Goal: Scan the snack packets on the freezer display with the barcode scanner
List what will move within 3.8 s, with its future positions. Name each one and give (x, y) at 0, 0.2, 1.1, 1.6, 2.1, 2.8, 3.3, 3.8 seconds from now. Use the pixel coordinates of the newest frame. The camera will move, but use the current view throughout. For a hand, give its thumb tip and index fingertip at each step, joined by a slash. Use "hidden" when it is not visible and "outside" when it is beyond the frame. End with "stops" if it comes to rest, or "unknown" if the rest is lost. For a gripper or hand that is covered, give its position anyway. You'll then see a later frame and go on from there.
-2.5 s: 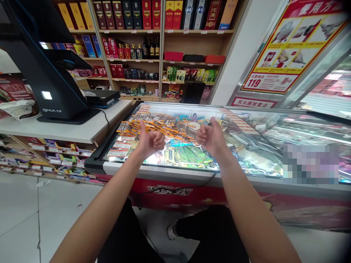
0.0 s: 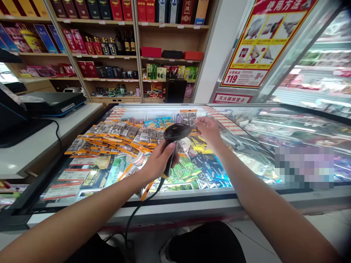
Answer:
black and yellow barcode scanner: (172, 144) (168, 144) (161, 142) (161, 145) (165, 149) (171, 156) (163, 149) (167, 153)
orange-edged snack packet: (188, 120) (189, 121) (202, 124) hidden hidden hidden hidden hidden
orange-edged snack packet: hidden hidden hidden hidden (182, 134) (187, 127) (200, 130) hidden
orange-edged snack packet: hidden hidden hidden hidden hidden hidden (178, 146) (184, 140)
left hand: (176, 142)/(176, 148) (172, 141)/(172, 150) (162, 136)/(167, 148) (161, 137)/(169, 148) (167, 142)/(170, 153) (177, 150)/(171, 162) (166, 140)/(167, 153) (174, 148)/(169, 157)
right hand: (193, 120)/(196, 124) (193, 122)/(197, 125) (208, 124)/(208, 126) (189, 129)/(189, 132) (182, 128)/(188, 128) (190, 124)/(194, 123) (195, 130)/(196, 126) (181, 138)/(183, 132)

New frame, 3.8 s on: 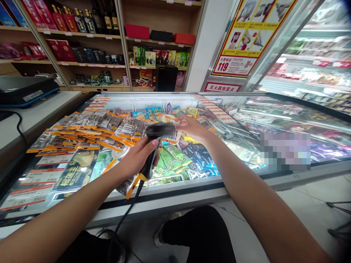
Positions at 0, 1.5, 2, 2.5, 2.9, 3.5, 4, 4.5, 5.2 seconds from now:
black and yellow barcode scanner: (154, 145) (141, 135) (152, 146) (150, 144) (150, 142) (150, 142) (144, 136) (147, 140) (149, 145)
orange-edged snack packet: hidden (157, 139) (174, 125) (172, 125) (175, 125) (188, 126) hidden hidden hidden
orange-edged snack packet: hidden hidden hidden hidden hidden hidden (158, 150) (167, 139) (174, 131)
left hand: (161, 139)/(157, 149) (145, 123)/(150, 140) (158, 136)/(157, 149) (155, 132)/(159, 145) (153, 133)/(154, 156) (150, 133)/(156, 153) (145, 125)/(150, 152) (150, 129)/(153, 152) (153, 133)/(154, 147)
right hand: (171, 128)/(173, 121) (159, 142)/(160, 135) (178, 122)/(182, 118) (178, 122)/(180, 119) (180, 121)/(182, 119) (179, 127)/(186, 119) (177, 120)/(180, 123) (168, 127)/(173, 130) (174, 118)/(179, 120)

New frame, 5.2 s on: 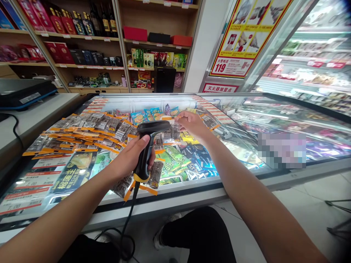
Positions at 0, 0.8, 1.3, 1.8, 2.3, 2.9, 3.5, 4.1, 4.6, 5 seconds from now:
black and yellow barcode scanner: (146, 145) (143, 141) (142, 141) (151, 150) (143, 143) (141, 140) (150, 151) (145, 145) (134, 134) (134, 133)
orange-edged snack packet: hidden (156, 141) (162, 133) (174, 122) (188, 124) hidden hidden hidden hidden hidden
orange-edged snack packet: hidden hidden hidden hidden (158, 141) (154, 140) (172, 123) (193, 119) hidden hidden
left hand: (151, 133)/(152, 148) (146, 128)/(151, 151) (146, 128)/(150, 146) (159, 141)/(152, 160) (149, 128)/(150, 148) (146, 126)/(148, 146) (158, 139)/(152, 157) (150, 131)/(150, 153) (136, 118)/(140, 139) (136, 117)/(143, 136)

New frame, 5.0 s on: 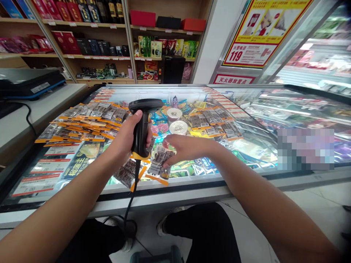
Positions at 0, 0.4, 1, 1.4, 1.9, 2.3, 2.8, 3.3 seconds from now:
black and yellow barcode scanner: (141, 124) (151, 135) (153, 134) (150, 131) (134, 116) (134, 116) (151, 130) (147, 127)
orange-edged snack packet: (161, 163) (181, 121) (181, 121) (209, 107) hidden hidden hidden hidden
orange-edged snack packet: hidden hidden hidden hidden (147, 146) (151, 139) (172, 122) (184, 118)
left hand: (144, 107)/(150, 127) (157, 122)/(154, 149) (160, 124)/(157, 137) (156, 122)/(155, 133) (135, 100)/(144, 118) (137, 100)/(142, 120) (160, 124)/(153, 135) (154, 118)/(149, 132)
right hand: (163, 166)/(165, 152) (178, 126)/(178, 112) (179, 126)/(176, 111) (210, 103)/(207, 101) (175, 118)/(175, 118) (154, 138)/(157, 130) (175, 120)/(175, 111) (187, 114)/(187, 107)

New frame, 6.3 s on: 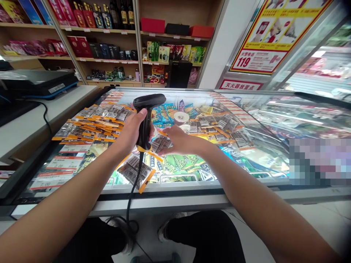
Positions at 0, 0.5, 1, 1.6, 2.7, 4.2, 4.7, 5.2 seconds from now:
black and yellow barcode scanner: (145, 117) (153, 127) (153, 128) (148, 124) (133, 112) (153, 130) (130, 108) (132, 112)
orange-edged snack packet: (161, 145) (173, 124) (174, 123) (220, 113) hidden hidden hidden hidden
orange-edged snack packet: (136, 171) (136, 171) (136, 171) (136, 171) (150, 152) (219, 112) hidden hidden
left hand: (149, 107)/(153, 123) (160, 120)/(153, 132) (159, 121)/(154, 132) (153, 113)/(151, 130) (134, 96)/(141, 113) (158, 120)/(155, 142) (130, 93)/(138, 110) (135, 96)/(138, 113)
right hand: (159, 156)/(158, 133) (174, 133)/(170, 110) (179, 130)/(173, 109) (219, 109)/(226, 100) (153, 154)/(148, 148) (225, 106)/(228, 110) (185, 112)/(185, 110) (144, 129)/(149, 125)

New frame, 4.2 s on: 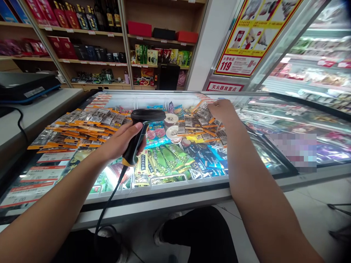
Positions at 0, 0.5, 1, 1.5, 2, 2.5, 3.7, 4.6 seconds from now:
black and yellow barcode scanner: (139, 132) (114, 112) (117, 116) (132, 127) (140, 138) (136, 131) stops
orange-edged snack packet: hidden (131, 132) (135, 129) (159, 115) (162, 115) (179, 112) (187, 117) hidden
left hand: (143, 123)/(142, 144) (114, 96)/(123, 113) (119, 99)/(124, 116) (139, 117)/(136, 133) (149, 133)/(141, 144) (143, 124)/(138, 145) (141, 119)/(138, 138) (143, 121)/(142, 138)
right hand: (209, 107)/(211, 110) (172, 113)/(172, 112) (133, 132)/(138, 127) (159, 115)/(166, 111) (162, 114)/(168, 111) (178, 108)/(179, 103) (187, 110)/(191, 116) (181, 123)/(182, 115)

